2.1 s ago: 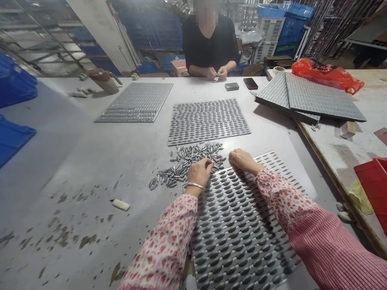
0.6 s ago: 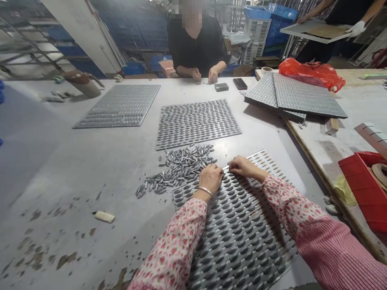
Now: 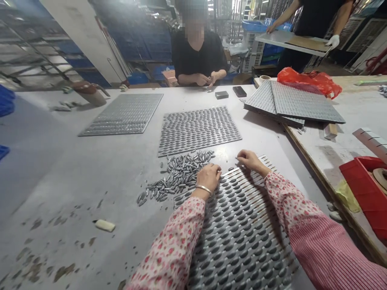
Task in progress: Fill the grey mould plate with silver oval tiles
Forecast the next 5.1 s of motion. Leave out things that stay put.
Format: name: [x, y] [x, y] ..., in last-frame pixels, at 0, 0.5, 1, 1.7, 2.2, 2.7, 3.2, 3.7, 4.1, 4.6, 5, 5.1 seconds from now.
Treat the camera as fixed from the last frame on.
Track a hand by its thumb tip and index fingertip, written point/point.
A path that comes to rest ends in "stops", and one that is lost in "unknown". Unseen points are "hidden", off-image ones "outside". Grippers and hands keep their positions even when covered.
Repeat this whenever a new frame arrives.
left hand: [220, 172]/[221, 171] [228, 167]/[229, 167] [214, 175]/[218, 174] [229, 181]/[224, 180] [215, 180]/[216, 178] [212, 174]/[213, 173] [223, 168]/[224, 169] [229, 172]/[228, 174] [226, 170]/[224, 170] [210, 164]/[213, 160] [187, 177]/[189, 171] [184, 178]/[187, 172]
right hand: [238, 160]/[237, 160] [244, 148]/[244, 150] [214, 110]/[214, 111] [230, 181]/[230, 178] [239, 169]/[235, 169] [231, 175]/[229, 178] [235, 172]/[234, 172] stops

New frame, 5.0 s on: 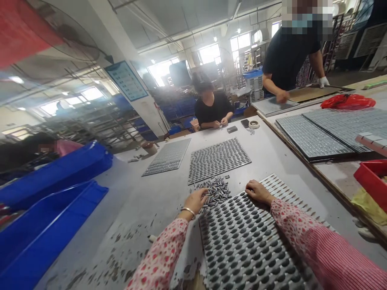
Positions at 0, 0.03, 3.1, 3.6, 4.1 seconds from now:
left hand: [208, 195]/[210, 191] [206, 196]/[208, 192] [205, 144]/[205, 145] unknown

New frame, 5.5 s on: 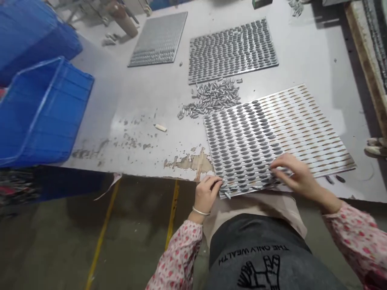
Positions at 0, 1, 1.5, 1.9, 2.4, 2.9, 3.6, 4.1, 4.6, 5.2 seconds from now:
left hand: [220, 183]/[222, 182] [220, 189]/[223, 187] [220, 187]/[220, 188] [220, 188]/[223, 186] [219, 187]/[219, 188] [219, 194]/[222, 190] [219, 195]/[222, 191] [219, 195]/[222, 190] [225, 200]/[228, 195] [221, 200]/[225, 194]
right hand: [278, 168]/[275, 165] [232, 184]/[235, 183] [232, 183]/[237, 184] [230, 184]/[234, 183] [224, 186]/[229, 187] [223, 182]/[229, 184] [222, 186]/[225, 187] [228, 183]/[230, 184] [234, 189]/[236, 189] [251, 182]/[251, 182]

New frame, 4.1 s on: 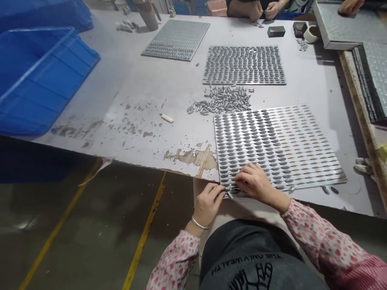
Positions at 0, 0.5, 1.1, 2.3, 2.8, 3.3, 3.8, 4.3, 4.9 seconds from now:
silver oval tile: [325, 190] [325, 190] [325, 190] [325, 190] [325, 190] [325, 190] [326, 187] [265, 193] hidden
silver oval tile: [334, 190] [334, 190] [334, 190] [334, 190] [334, 190] [334, 190] [334, 190] [334, 190] [324, 183]
left hand: [222, 193]/[225, 188] [228, 199]/[231, 194] [223, 199]/[228, 193] [230, 195]/[231, 193] [245, 194]/[247, 191] [255, 186]/[257, 180] [258, 183]/[258, 179] [256, 197]/[261, 192] [254, 196]/[260, 191]
right hand: [235, 180]/[236, 182] [238, 189]/[239, 189] [257, 182]/[256, 183] [303, 184]/[301, 185] [263, 188]/[263, 188] [263, 178]/[266, 178] [331, 187]/[329, 188] [275, 194]/[267, 195] [330, 181]/[322, 182]

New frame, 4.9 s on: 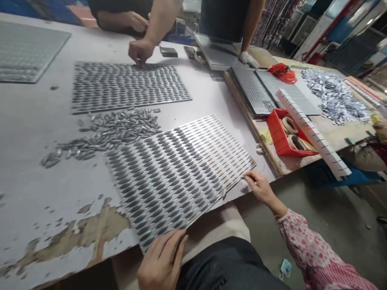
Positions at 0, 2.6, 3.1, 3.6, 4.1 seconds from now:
right hand: [243, 179]/[241, 181] [81, 58]/[90, 62] [78, 39]/[86, 41] [145, 38]/[150, 46] [212, 112]/[209, 123]

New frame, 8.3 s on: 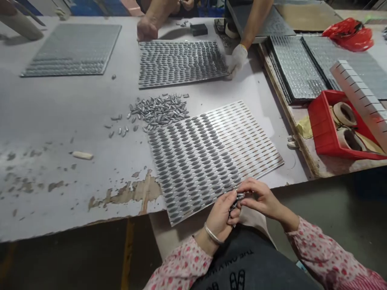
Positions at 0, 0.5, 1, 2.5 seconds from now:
handful of silver oval tiles: [235, 205] [230, 210] [232, 214] [239, 206]
left hand: [238, 188]/[239, 194] [233, 198]/[237, 196] [238, 202]/[239, 200] [242, 193]/[241, 192]
right hand: [244, 199]/[240, 191] [247, 183]/[245, 180] [244, 183]/[241, 183] [247, 179]/[248, 178]

